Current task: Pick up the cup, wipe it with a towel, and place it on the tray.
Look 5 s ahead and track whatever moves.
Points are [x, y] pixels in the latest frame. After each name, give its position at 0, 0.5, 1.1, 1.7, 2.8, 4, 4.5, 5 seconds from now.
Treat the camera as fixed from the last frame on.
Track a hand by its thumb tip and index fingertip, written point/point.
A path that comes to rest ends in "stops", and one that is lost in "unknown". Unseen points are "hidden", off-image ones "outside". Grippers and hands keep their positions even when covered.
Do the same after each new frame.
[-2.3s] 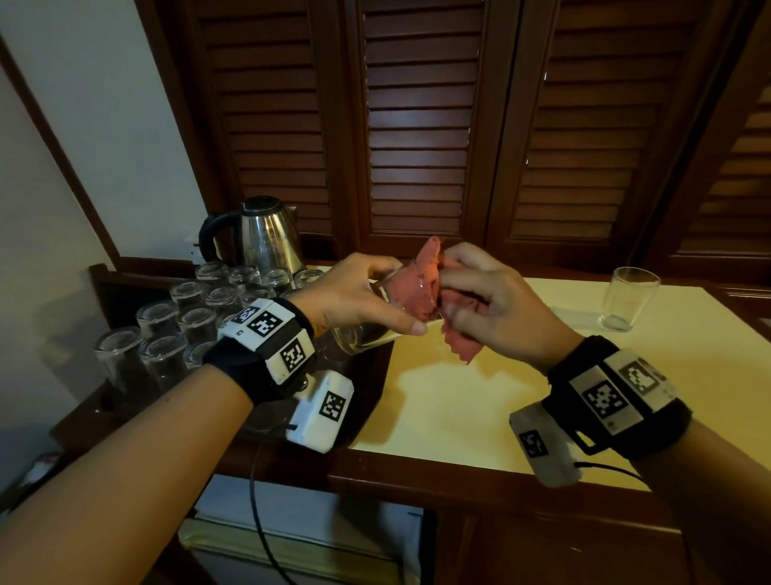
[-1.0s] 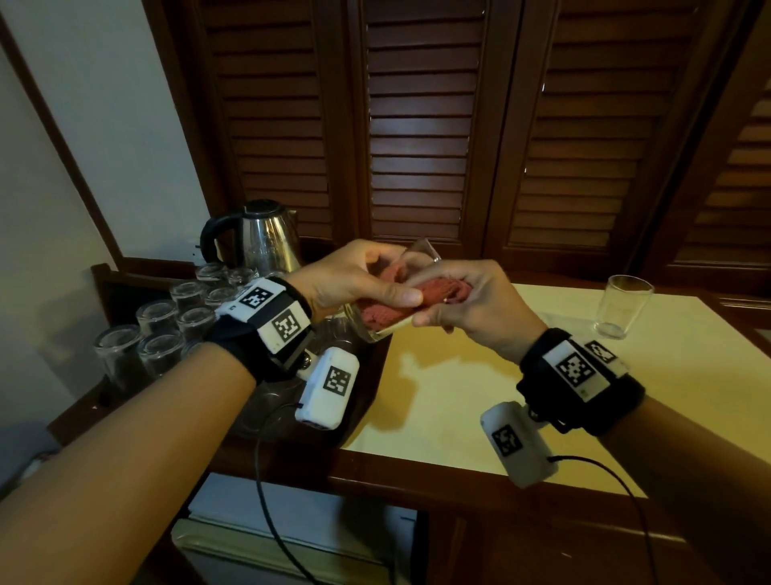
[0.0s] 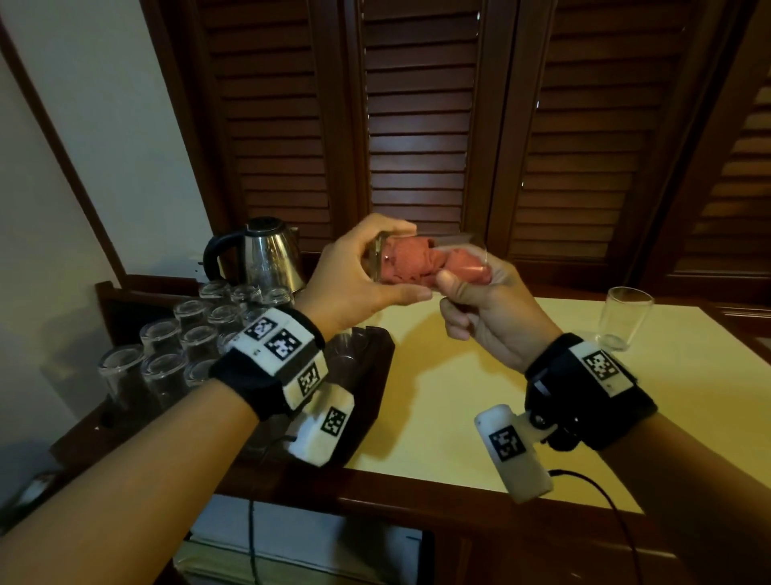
clear drinking glass: [424, 259] [419, 262] [412, 260] [409, 255] [403, 265] hidden hidden hidden
red cloth towel: [428, 262] [423, 264] [420, 262] [415, 258] [402, 269] hidden hidden hidden
left hand: [430, 294]/[414, 230] [430, 293]/[409, 231] [414, 287]/[402, 243] [398, 257]/[392, 242] [399, 301]/[387, 237] unknown
right hand: [437, 281]/[430, 260] [430, 275]/[424, 260] [425, 283]/[422, 259] [408, 280]/[409, 253] [409, 285]/[402, 264] unknown

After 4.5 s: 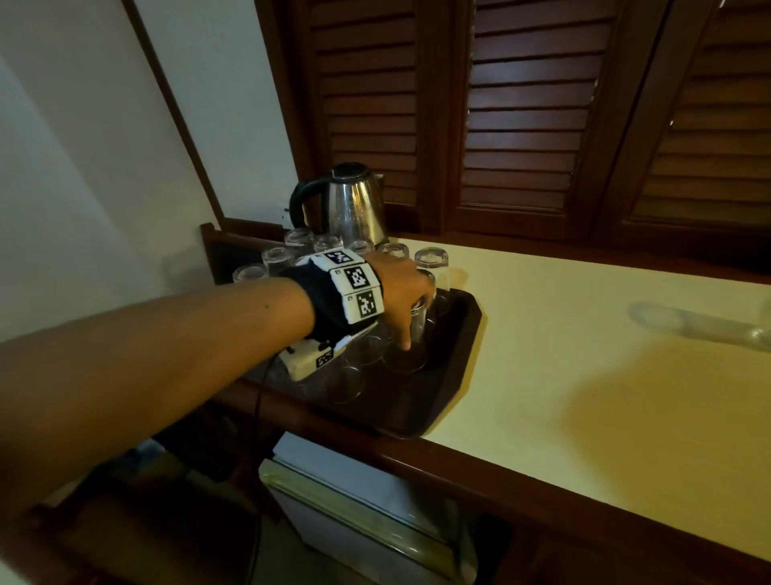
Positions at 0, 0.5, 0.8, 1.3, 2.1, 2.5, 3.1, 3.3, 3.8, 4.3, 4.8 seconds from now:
clear drinking glass: outside outside outside outside outside [752, 322] [631, 341] [579, 349] [495, 331] [548, 307] [597, 267]
red cloth towel: hidden hidden hidden hidden hidden hidden hidden [760, 371] [531, 302] [586, 295] [621, 288]

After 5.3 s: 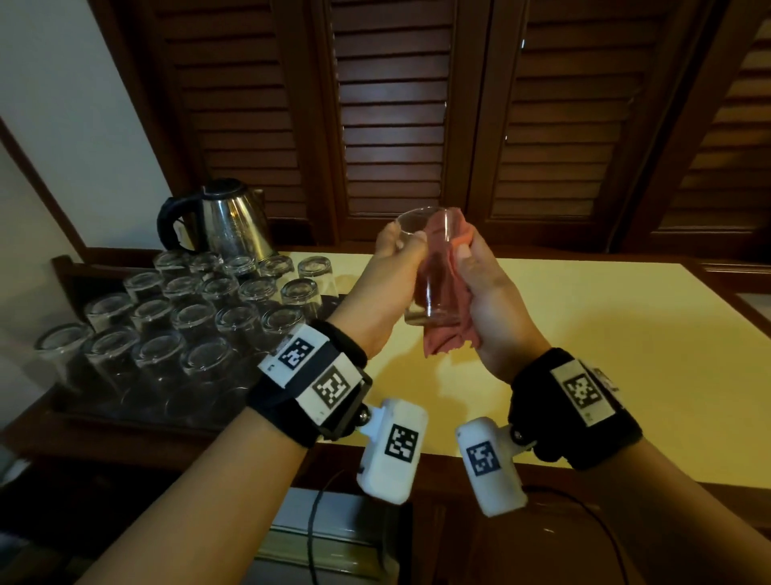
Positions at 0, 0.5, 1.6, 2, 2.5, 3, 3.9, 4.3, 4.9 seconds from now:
clear drinking glass: [431, 267] [430, 266] [431, 284] [428, 286] [429, 288] [431, 284] [427, 283] [427, 289] [415, 288]
left hand: [430, 232]/[420, 220] [441, 244]/[423, 230] [444, 254]/[434, 253] [438, 260]/[415, 246] [441, 255]/[426, 253] [427, 250]/[443, 266] [418, 252]/[424, 261] [420, 253]/[426, 265] [418, 261]/[400, 251]
right hand: [458, 242]/[438, 216] [460, 244]/[447, 213] [463, 256]/[443, 230] [454, 255]/[446, 228] [459, 256]/[442, 234] [465, 257]/[439, 240] [460, 253]/[436, 234] [456, 256]/[436, 240] [443, 257]/[444, 225]

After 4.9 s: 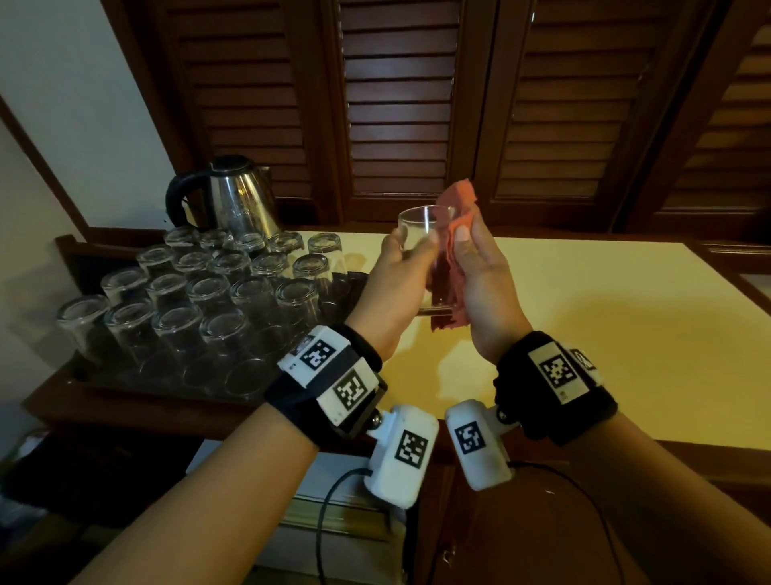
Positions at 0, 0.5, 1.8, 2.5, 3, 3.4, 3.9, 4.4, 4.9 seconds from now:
clear drinking glass: [429, 259] [415, 248] [405, 275] [402, 308] [393, 311] [389, 305] [379, 292] [399, 270] [409, 261]
red cloth towel: [453, 253] [444, 299] [492, 278] [463, 305] [451, 306] [431, 276] [403, 286] [411, 278] [409, 266]
left hand: [433, 231]/[413, 223] [416, 214]/[431, 238] [443, 278]/[413, 232] [446, 336]/[436, 279] [445, 331]/[438, 288] [430, 335]/[426, 278] [410, 298]/[418, 265] [405, 282]/[415, 269] [414, 286]/[399, 249]
right hand: [458, 227]/[458, 197] [464, 251]/[422, 248] [520, 232]/[488, 235] [451, 297]/[437, 304] [428, 297]/[413, 288] [451, 281]/[435, 255] [415, 309]/[397, 262] [418, 291]/[408, 254] [420, 282]/[410, 255]

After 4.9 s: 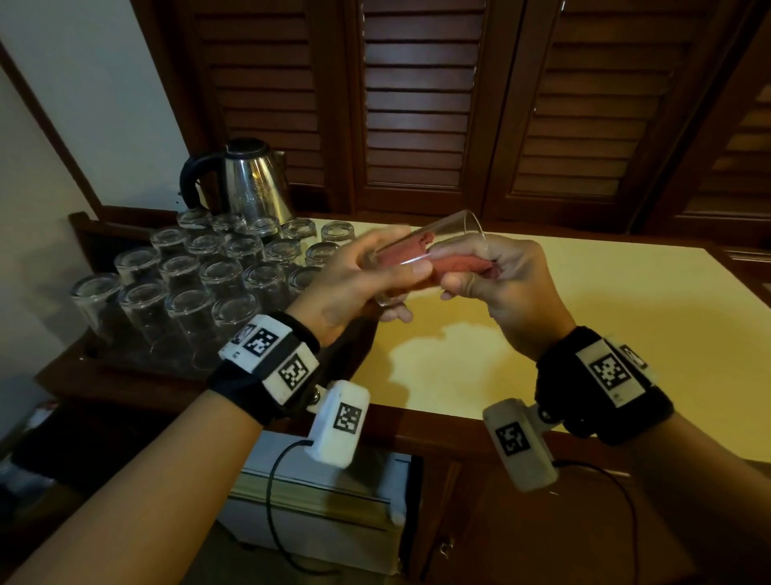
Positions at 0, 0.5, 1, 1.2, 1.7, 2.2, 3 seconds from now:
clear drinking glass: [428, 255] [416, 253] [400, 256] [399, 259] [373, 251] [339, 265] [320, 275]
red cloth towel: [428, 259] [418, 260] [400, 267] [400, 270] [371, 258] [336, 266] [323, 277]
left hand: [434, 280]/[417, 241] [431, 291]/[396, 213] [417, 299]/[385, 226] [390, 268]/[389, 253] [372, 259]/[360, 237] [334, 284]/[330, 241] [318, 290]/[306, 250]
right hand: [438, 276]/[430, 248] [429, 277]/[426, 255] [415, 279]/[407, 257] [414, 289]/[401, 261] [385, 281]/[375, 251] [352, 290]/[343, 270] [341, 294]/[331, 274]

